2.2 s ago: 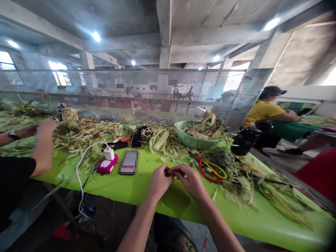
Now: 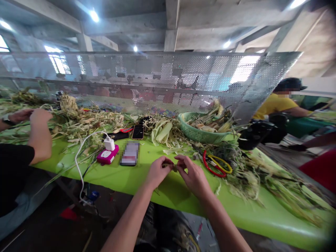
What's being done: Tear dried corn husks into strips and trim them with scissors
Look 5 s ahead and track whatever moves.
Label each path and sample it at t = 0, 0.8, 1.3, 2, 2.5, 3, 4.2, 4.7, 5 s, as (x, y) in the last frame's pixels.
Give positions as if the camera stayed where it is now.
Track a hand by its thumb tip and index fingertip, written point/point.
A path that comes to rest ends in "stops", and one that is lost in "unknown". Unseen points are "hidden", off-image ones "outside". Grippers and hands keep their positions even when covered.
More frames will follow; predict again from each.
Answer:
small pale green corn husk bundle: (174, 167) (173, 167) (173, 165) (173, 165) (176, 164) (180, 170) (173, 165) (177, 164) (179, 165)
left hand: (174, 166)/(174, 165) (173, 168)/(174, 166) (173, 165)/(173, 166) (172, 162)/(175, 167) (176, 164)/(178, 163) (180, 171)/(182, 169) (175, 163)/(174, 163) (178, 165)/(178, 166) (182, 167)/(183, 169)
right hand: (179, 167)/(175, 158) (179, 167)/(177, 159) (179, 169)/(173, 164) (178, 167)/(174, 161) (180, 162)/(179, 159) (185, 158)/(185, 157) (182, 158)/(183, 164) (181, 160)/(180, 162) (182, 159)/(184, 164)

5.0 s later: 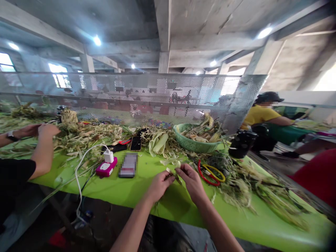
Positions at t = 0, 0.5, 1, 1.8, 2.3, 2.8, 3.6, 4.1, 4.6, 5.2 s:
small pale green corn husk bundle: (174, 174) (169, 169) (170, 175) (172, 172) (169, 169) (167, 171) (165, 172) (164, 171) (168, 170) (169, 172)
left hand: (177, 177)/(178, 178) (169, 170)/(169, 176) (175, 175)/(177, 178) (175, 176)/(176, 178) (170, 172)/(172, 171) (168, 169)/(168, 172) (165, 166)/(166, 168) (166, 168)/(166, 170) (169, 171)/(169, 174) (169, 172)/(167, 176)
right hand: (176, 169)/(179, 173) (172, 171)/(174, 178) (173, 171)/(173, 171) (175, 169)/(175, 169) (175, 169)/(175, 173) (172, 170)/(175, 176) (170, 174)/(171, 177) (170, 174)/(173, 177) (172, 174)/(174, 172) (175, 171)/(174, 174)

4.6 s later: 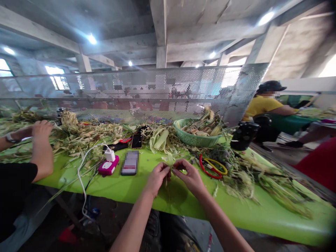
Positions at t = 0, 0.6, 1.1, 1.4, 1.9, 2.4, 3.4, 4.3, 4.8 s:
small pale green corn husk bundle: (169, 165) (171, 167) (173, 169) (177, 171) (176, 175) (178, 174) (171, 166) stops
left hand: (171, 167)/(171, 170) (170, 168)/(169, 172) (174, 169)/(175, 170) (177, 172)/(177, 175) (178, 174)/(179, 174) (179, 172)/(179, 174) (170, 164)/(171, 169) (173, 165)/(171, 170) (170, 165)/(170, 170)
right hand: (174, 169)/(175, 167) (177, 166)/(175, 169) (176, 165)/(176, 168) (178, 165)/(183, 170) (174, 167)/(174, 168) (176, 163)/(175, 162) (176, 165)/(178, 166) (175, 166)/(178, 170) (173, 168)/(174, 167)

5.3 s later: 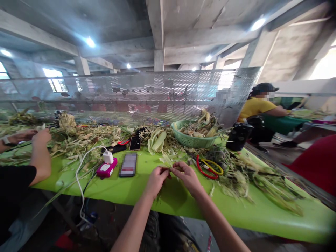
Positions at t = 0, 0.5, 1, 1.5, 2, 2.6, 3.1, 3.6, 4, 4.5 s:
left hand: (170, 170)/(171, 171) (170, 168)/(172, 171) (169, 167)/(169, 172) (166, 164)/(167, 168) (165, 164)/(165, 168) (166, 164)/(168, 169) (168, 166)/(171, 169) (175, 171)/(179, 172) (172, 170)/(174, 172) (171, 171)/(173, 173)
right hand: (172, 168)/(173, 168) (172, 168)/(174, 171) (171, 168)/(173, 171) (176, 164)/(177, 163) (166, 173)/(170, 178) (173, 164)/(175, 170) (173, 166)/(174, 167) (174, 165)/(177, 169) (178, 161)/(177, 160) (174, 165)/(177, 169)

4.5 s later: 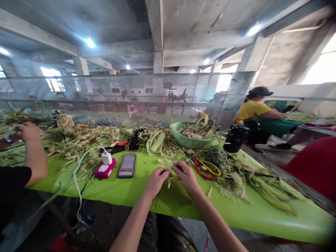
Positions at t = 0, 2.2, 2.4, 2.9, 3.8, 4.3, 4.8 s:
small pale green corn husk bundle: (169, 168) (162, 167) (162, 167) (164, 172) (165, 168) stops
left hand: (170, 171)/(171, 174) (169, 170)/(168, 174) (164, 167)/(164, 173) (163, 168)/(163, 172) (167, 170)/(166, 174) (167, 169)/(167, 171) (164, 167)/(163, 172)
right hand: (173, 166)/(175, 170) (163, 168)/(163, 169) (165, 169)/(165, 171) (169, 172)/(165, 172) (168, 172)/(170, 174) (169, 169)/(170, 169) (170, 170)/(172, 164)

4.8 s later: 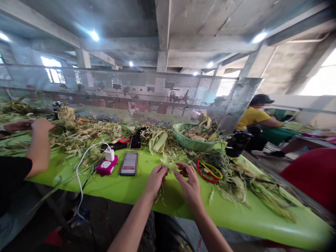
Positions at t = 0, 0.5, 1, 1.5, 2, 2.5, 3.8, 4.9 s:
small pale green corn husk bundle: (169, 167) (169, 168) (172, 168) (174, 171) (172, 172) (171, 172) (175, 175) (174, 175)
left hand: (169, 167)/(167, 172) (171, 170)/(171, 172) (174, 173)/(175, 175) (175, 175)/(178, 178) (171, 171)/(171, 176) (173, 173)/(171, 177) (174, 172)/(172, 172) (174, 172)/(171, 173)
right hand: (176, 170)/(176, 165) (174, 172)/(174, 175) (176, 171)/(173, 172) (177, 169)/(174, 170) (177, 171)/(176, 170) (173, 172)/(173, 173) (177, 172)/(178, 176) (177, 171)/(176, 175)

